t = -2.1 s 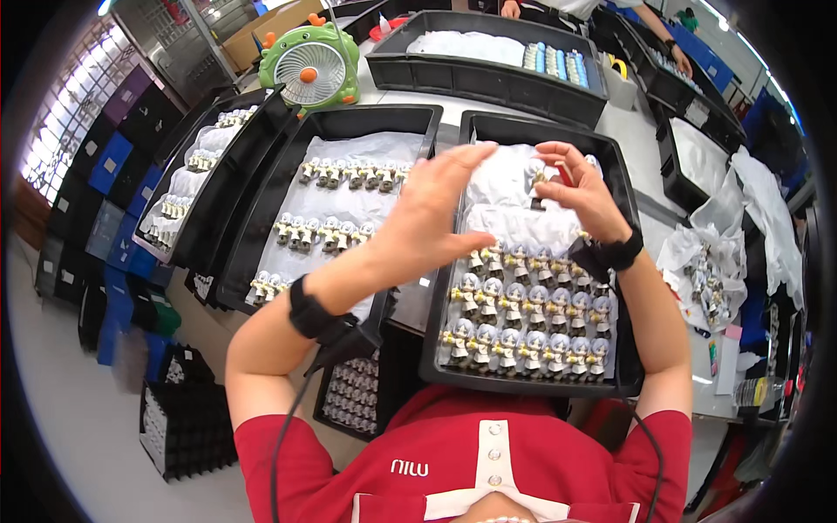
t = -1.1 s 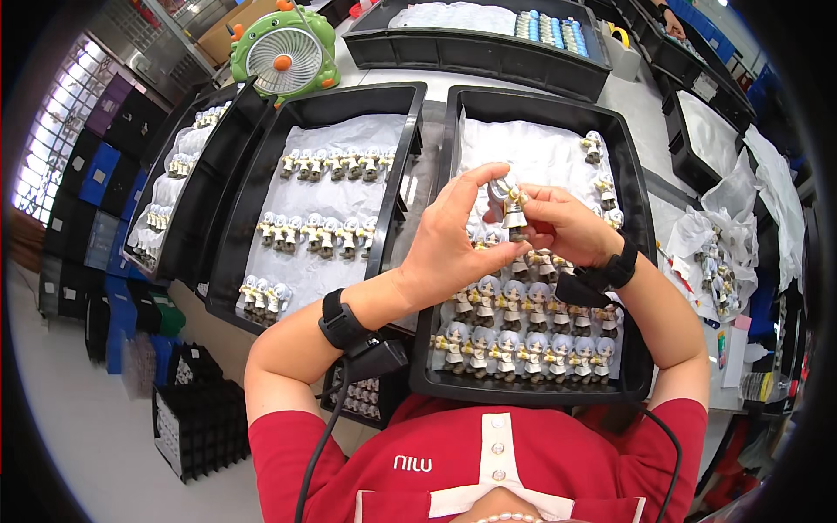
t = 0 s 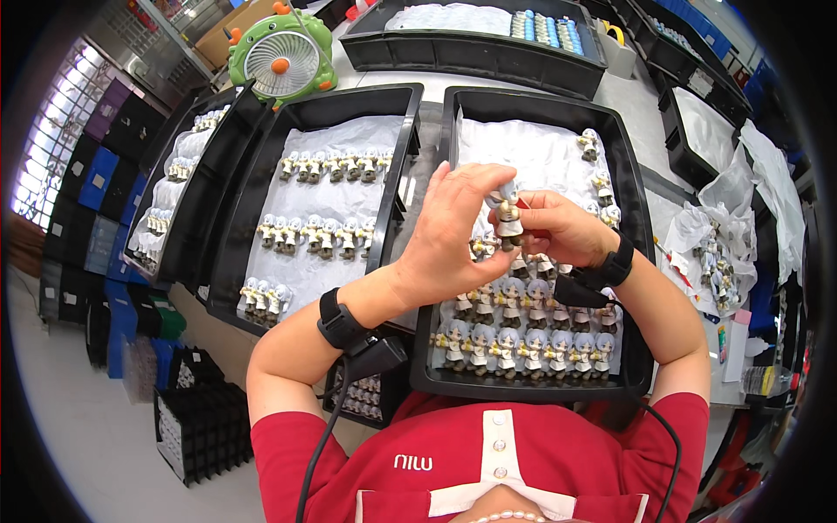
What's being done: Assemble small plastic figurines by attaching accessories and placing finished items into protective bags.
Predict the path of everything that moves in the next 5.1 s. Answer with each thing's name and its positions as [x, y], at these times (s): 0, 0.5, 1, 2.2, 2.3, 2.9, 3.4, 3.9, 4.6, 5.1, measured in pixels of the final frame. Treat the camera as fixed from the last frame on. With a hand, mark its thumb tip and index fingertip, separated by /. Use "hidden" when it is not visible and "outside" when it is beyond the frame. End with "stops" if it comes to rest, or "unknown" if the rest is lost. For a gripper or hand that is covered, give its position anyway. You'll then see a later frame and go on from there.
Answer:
white-haired figurine with gold staff: [506, 216] [495, 205] [495, 203] [461, 189] [442, 186] [305, 300] [296, 305] stops
white-haired figurine with gold staff: [588, 145] [588, 145] [588, 145] [588, 145] [588, 145] [591, 145] [592, 145] [544, 106] [504, 194] [504, 208]
small red tool: [523, 204] [543, 193] [543, 191] [549, 177] [550, 175] hidden hidden [562, 108] [532, 192] hidden
left hand: [503, 247]/[509, 174] [497, 238]/[493, 165] [507, 243]/[495, 162] [466, 237]/[463, 151] [447, 234]/[449, 148] [297, 316]/[312, 280] [313, 303]/[318, 251] [478, 235]/[472, 135] [513, 233]/[495, 149] [511, 253]/[490, 145]
right hand: [512, 210]/[494, 217] [520, 205]/[511, 203] [522, 203]/[510, 200] [524, 186]/[514, 186] [530, 184]/[519, 183] [561, 147]/[549, 148] [588, 135]/[593, 129] [551, 117]/[548, 112] [517, 199]/[501, 189] [513, 212]/[487, 207]

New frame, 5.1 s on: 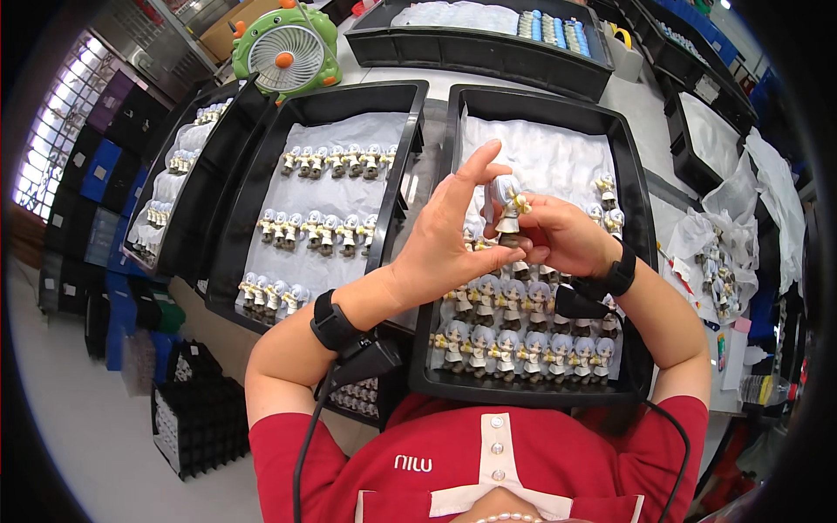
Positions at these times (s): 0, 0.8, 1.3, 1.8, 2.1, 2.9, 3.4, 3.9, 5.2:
white-haired figurine with gold staff: [507, 209] [503, 213] [489, 207] [493, 205] [500, 213] [321, 289] [322, 298] [314, 302] [314, 302]
white-haired figurine with gold staff: [607, 191] [607, 191] [607, 191] [607, 191] [607, 191] hidden hidden hidden [507, 210]
small red tool: hidden hidden hidden [543, 185] hidden hidden hidden hidden [535, 206]
left hand: [513, 254]/[495, 144] [513, 253]/[490, 144] [502, 245]/[492, 144] [508, 254]/[498, 164] [516, 267]/[505, 163] [319, 308]/[331, 261] [322, 309]/[330, 280] [326, 287]/[330, 253] [514, 256]/[509, 167]
right hand: [517, 213]/[490, 207] [509, 215]/[488, 221] [520, 192]/[513, 210] [530, 186]/[515, 194] [526, 199]/[516, 199] [595, 177]/[602, 161] [609, 183]/[615, 171] [604, 164]/[600, 148] [516, 211]/[510, 224]

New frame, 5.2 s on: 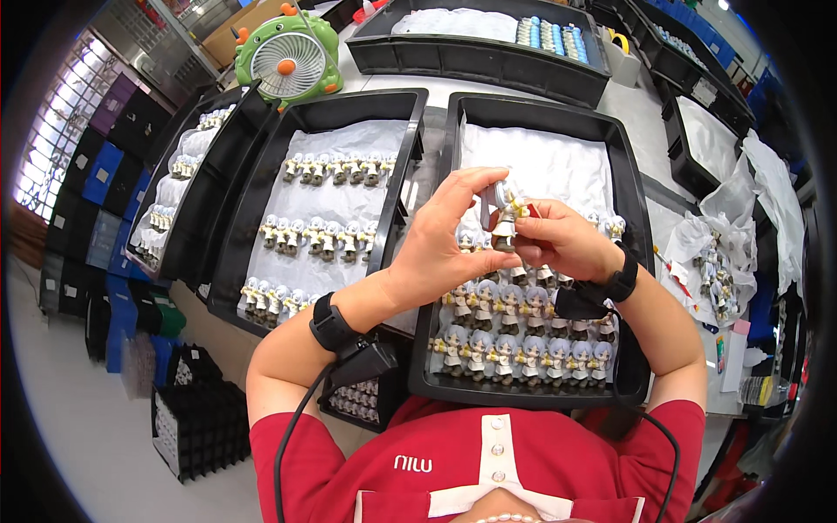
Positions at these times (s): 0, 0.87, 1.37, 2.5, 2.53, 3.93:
white-haired figurine with gold staff: [506, 216] [508, 224] [509, 225] [492, 212] [492, 212] [348, 246]
small red tool: [532, 212] [529, 213] [528, 213] [551, 205] [551, 205] [554, 184]
left hand: [512, 261]/[507, 173] [516, 266]/[512, 180] [513, 264]/[512, 184] [499, 250]/[493, 159] [499, 250]/[494, 159] [351, 253]/[368, 198]
right hand: [514, 217]/[508, 230] [514, 233]/[488, 226] [515, 226]/[503, 221] [531, 197]/[508, 189] [532, 197]/[508, 189] [536, 188]/[525, 188]

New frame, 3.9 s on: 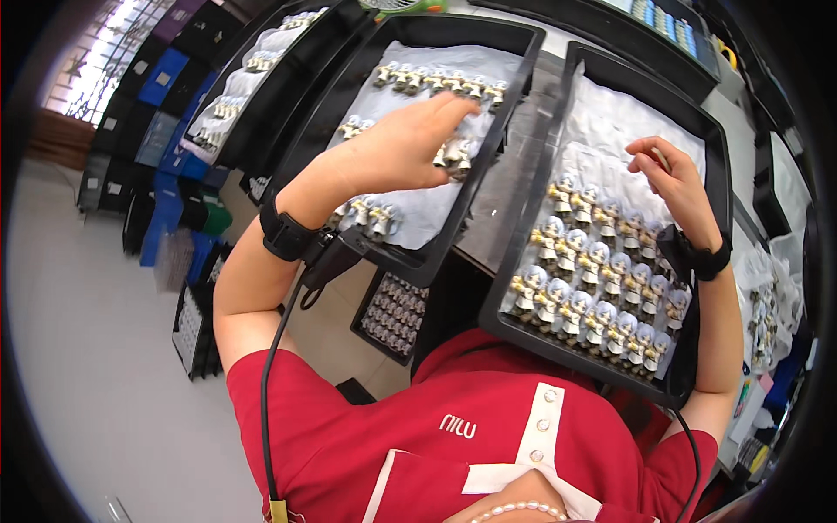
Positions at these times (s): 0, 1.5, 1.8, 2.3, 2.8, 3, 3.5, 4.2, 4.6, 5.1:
white-haired figurine with gold staff: [454, 152] [414, 224] [408, 229] stops
white-haired figurine with gold staff: [564, 195] [574, 171] [603, 165] [625, 166] [611, 182] [613, 183] [609, 177] [601, 171] [613, 171] [610, 167]
small red tool: [659, 160] hidden [641, 159] [664, 163] [637, 187] [641, 189] [655, 179] [667, 176] [668, 165] [656, 167]
left hand: [444, 165]/[477, 113] [404, 246]/[422, 209] [523, 203]/[543, 105] [614, 210]/[637, 124] [599, 223]/[628, 150] [600, 225]/[628, 149] [592, 217]/[624, 124] [589, 207]/[612, 132] [607, 232]/[616, 131] [602, 222]/[618, 128]
right hand: [642, 156]/[630, 153] [576, 178]/[578, 155] [614, 177]/[597, 135] [642, 175]/[631, 129] [635, 154]/[603, 139] [632, 158]/[611, 153] [640, 155]/[613, 146] [657, 149]/[629, 137] [642, 163]/[631, 153] [627, 171]/[626, 163]

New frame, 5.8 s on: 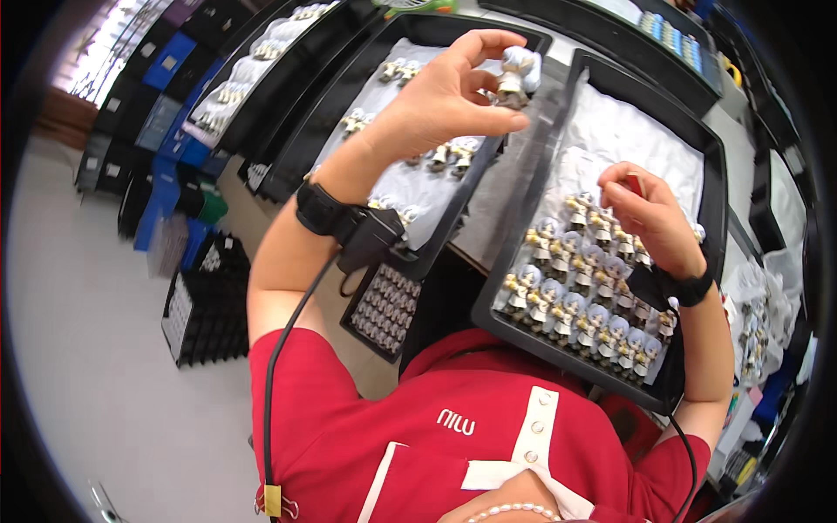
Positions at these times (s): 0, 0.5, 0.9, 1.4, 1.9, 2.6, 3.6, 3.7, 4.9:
white-haired figurine with gold staff: [515, 78] [439, 207] [424, 227] [417, 236] stops
left hand: [523, 121]/[527, 49] [434, 227]/[457, 189] [424, 248]/[445, 205] [431, 219]/[442, 185] [430, 206]/[434, 175] [396, 186]/[400, 167] [447, 190]/[461, 167] [452, 175]/[463, 155] [488, 110]/[499, 97]
right hand: [611, 187]/[602, 185] [609, 184]/[602, 183] [609, 183]/[601, 181] [614, 181]/[607, 181] [614, 180]/[607, 179] [612, 180]/[605, 179] [615, 180]/[607, 179] [614, 181]/[607, 180] [653, 140]/[636, 146]

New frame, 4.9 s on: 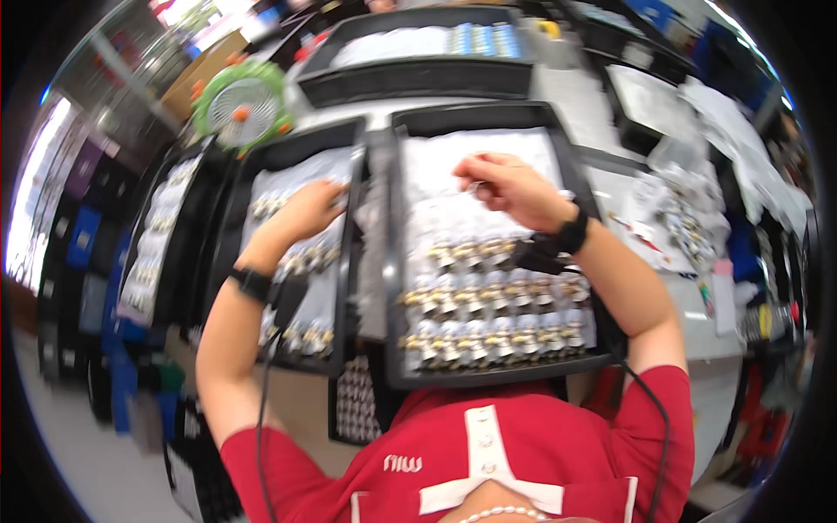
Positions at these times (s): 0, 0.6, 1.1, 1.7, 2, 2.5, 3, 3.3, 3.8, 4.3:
small red tool: hidden [572, 133] hidden hidden hidden [725, 121] [681, 77] [634, 42] outside hidden
white tissue paper sheet: [680, 154] [680, 154] [680, 154] [660, 152] [660, 148] [621, 104] [545, 113] [436, 160] [352, 182] [333, 310]
left hand: [335, 214]/[339, 197] [376, 264]/[391, 229] [395, 271]/[407, 235] [398, 282]/[405, 249] unknown
right hand: [460, 162]/[452, 176] [560, 101]/[544, 111] [689, 158]/[683, 157] [678, 183]/[678, 183] [693, 168]/[689, 157] [716, 111]/[704, 90] [607, 39]/[603, 16] [516, 35]/outside outside [391, 107]/[396, 106]

